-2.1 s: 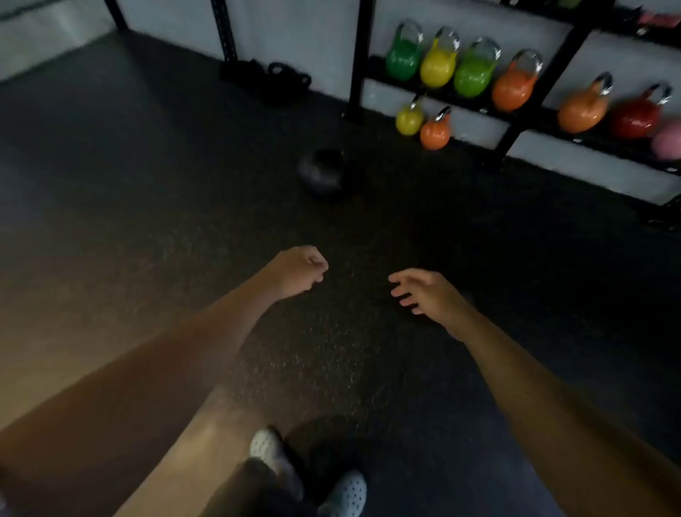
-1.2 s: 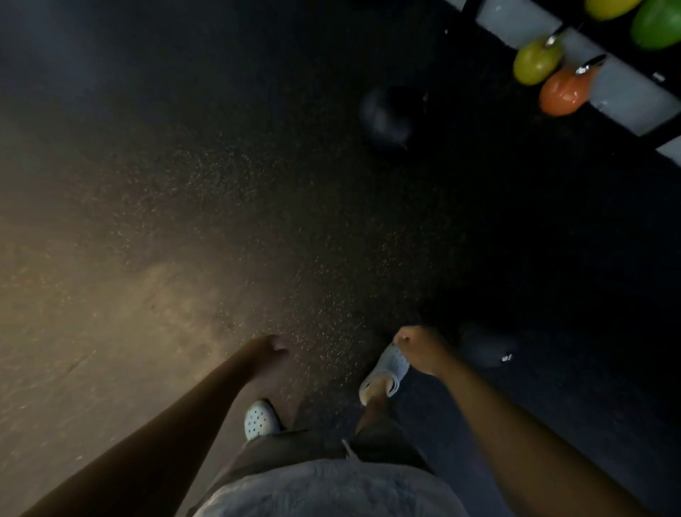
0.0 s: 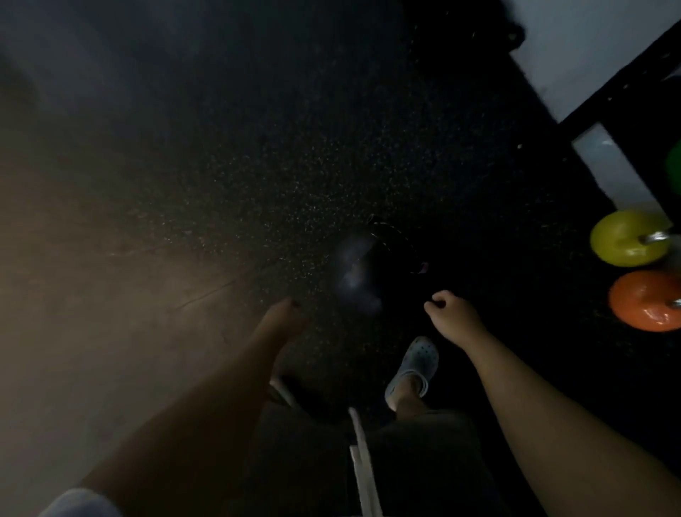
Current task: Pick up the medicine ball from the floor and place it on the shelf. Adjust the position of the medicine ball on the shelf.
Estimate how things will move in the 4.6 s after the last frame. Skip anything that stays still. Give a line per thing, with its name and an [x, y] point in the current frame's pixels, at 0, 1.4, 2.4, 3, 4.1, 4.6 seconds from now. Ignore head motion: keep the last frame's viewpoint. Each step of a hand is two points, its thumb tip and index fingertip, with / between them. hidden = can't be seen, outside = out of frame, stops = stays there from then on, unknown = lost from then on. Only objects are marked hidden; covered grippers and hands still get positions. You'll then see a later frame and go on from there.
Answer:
black 2 kg medicine ball: [378, 273] outside hidden hidden hidden hidden
left hand: [310, 313]/[300, 304] outside unknown

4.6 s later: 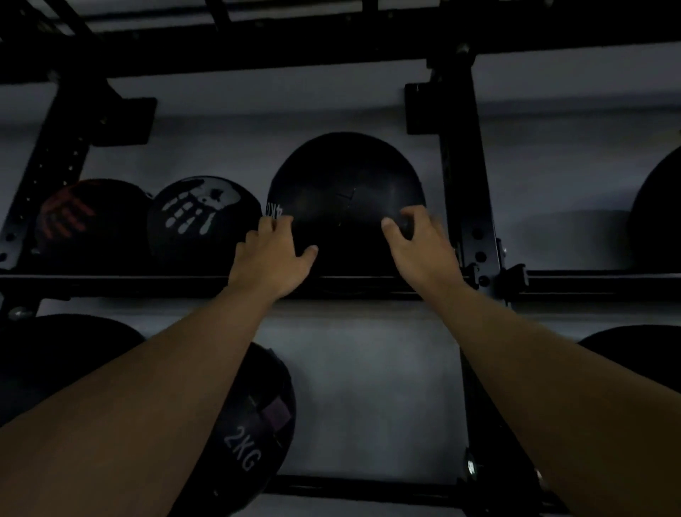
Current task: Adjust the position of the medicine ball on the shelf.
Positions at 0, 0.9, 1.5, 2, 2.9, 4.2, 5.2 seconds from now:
large black 4 kg medicine ball: [346, 208] [349, 202] [352, 198] [350, 180] [381, 394] [381, 420] hidden
left hand: [319, 238]/[292, 211] [317, 162]/[299, 162] [309, 163]/[289, 153] [240, 170]/[226, 174] [256, 361]/[248, 357] [363, 338]/[347, 320] unknown
right hand: [385, 213]/[399, 206] [419, 179]/[406, 189] [432, 172]/[411, 180] [457, 138]/[445, 151] [536, 354]/[522, 347] [399, 343]/[400, 324] unknown

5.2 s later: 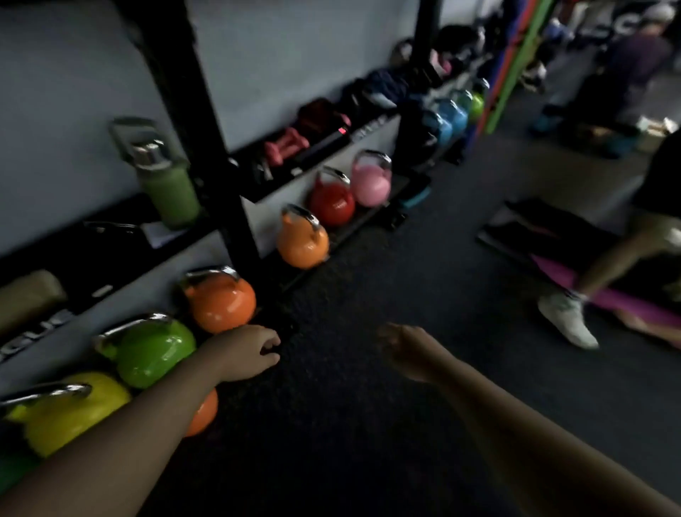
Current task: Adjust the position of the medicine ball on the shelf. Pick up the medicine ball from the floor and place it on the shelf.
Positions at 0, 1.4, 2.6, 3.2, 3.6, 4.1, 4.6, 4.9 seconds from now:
left hand: [284, 362]/[283, 349] outside [642, 365]/[676, 386] unknown
right hand: [390, 351]/[382, 343] outside outside unknown

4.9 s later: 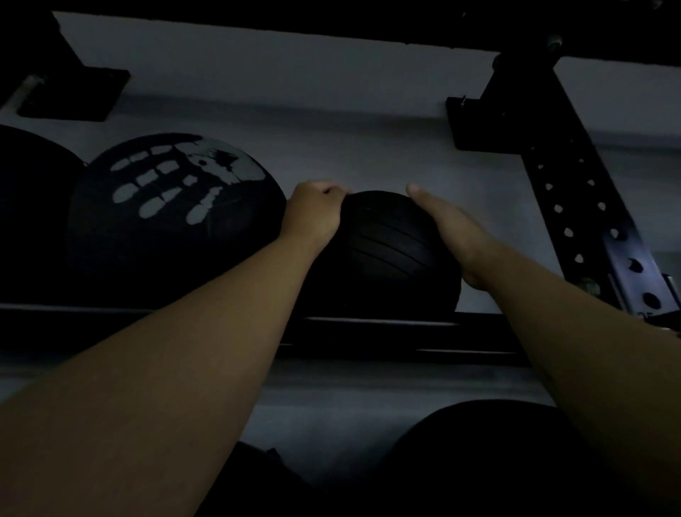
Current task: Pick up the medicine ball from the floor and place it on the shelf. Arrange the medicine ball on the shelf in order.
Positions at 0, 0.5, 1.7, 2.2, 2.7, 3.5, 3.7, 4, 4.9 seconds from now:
black 2 kg medicine ball: [255, 486] [255, 486] [255, 486] [255, 486] [255, 486] outside outside outside outside
large black 4 kg medicine ball: [490, 464] [490, 464] outside outside outside outside stops
left hand: [341, 190]/[355, 196] [345, 190]/[354, 201] outside [552, 501]/[407, 467] [459, 506]/[371, 481] [107, 481]/[112, 474] [81, 512]/[52, 515] outside/[27, 504] outside/[145, 484]
right hand: [404, 191]/[395, 216] [420, 195]/[402, 211] outside outside/[663, 462] outside outside/[197, 515] outside/[206, 471] outside/[231, 480] [223, 497]/[237, 479]

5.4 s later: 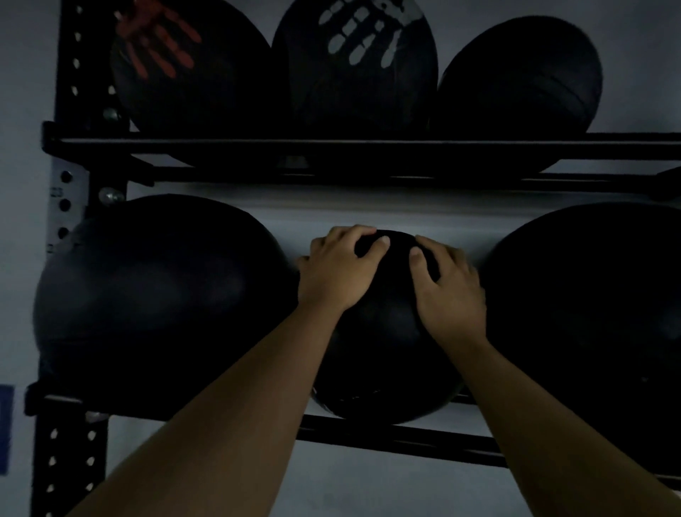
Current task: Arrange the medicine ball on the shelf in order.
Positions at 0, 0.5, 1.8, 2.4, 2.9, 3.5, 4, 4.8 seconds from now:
black 2 kg medicine ball: [385, 326] [385, 328] [391, 295] stops
small black 6 kg slam ball: [519, 94] [519, 94] [519, 94] [519, 94] [518, 99] [506, 107] [535, 92] [535, 92]
left hand: [385, 236]/[377, 230] [271, 220]/[268, 200] [162, 171]/[177, 158] [490, 23]/[486, 19] [550, 19]/[541, 6] [532, 39]/[531, 18] outside [286, 21]/[287, 2]
right hand: [418, 251]/[418, 237] [381, 248]/[387, 227] [170, 202]/[203, 164] [649, 25]/outside [576, 16]/[588, 24] [556, 18]/[558, 13] outside [325, 3]/outside

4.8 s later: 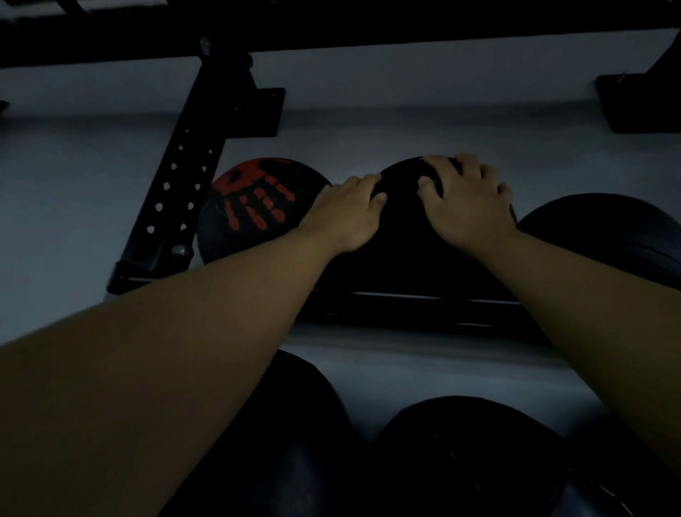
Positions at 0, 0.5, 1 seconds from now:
black ball with white handprint: [420, 229] [446, 229] [446, 229]
black ball with red handprint: [266, 219] [281, 224] [268, 225]
left hand: [382, 191]/[377, 174] [242, 177]/[245, 161] [236, 188]/[241, 165]
right hand: [422, 180]/[427, 159] [279, 176]/[297, 158] [247, 197]/[266, 165]

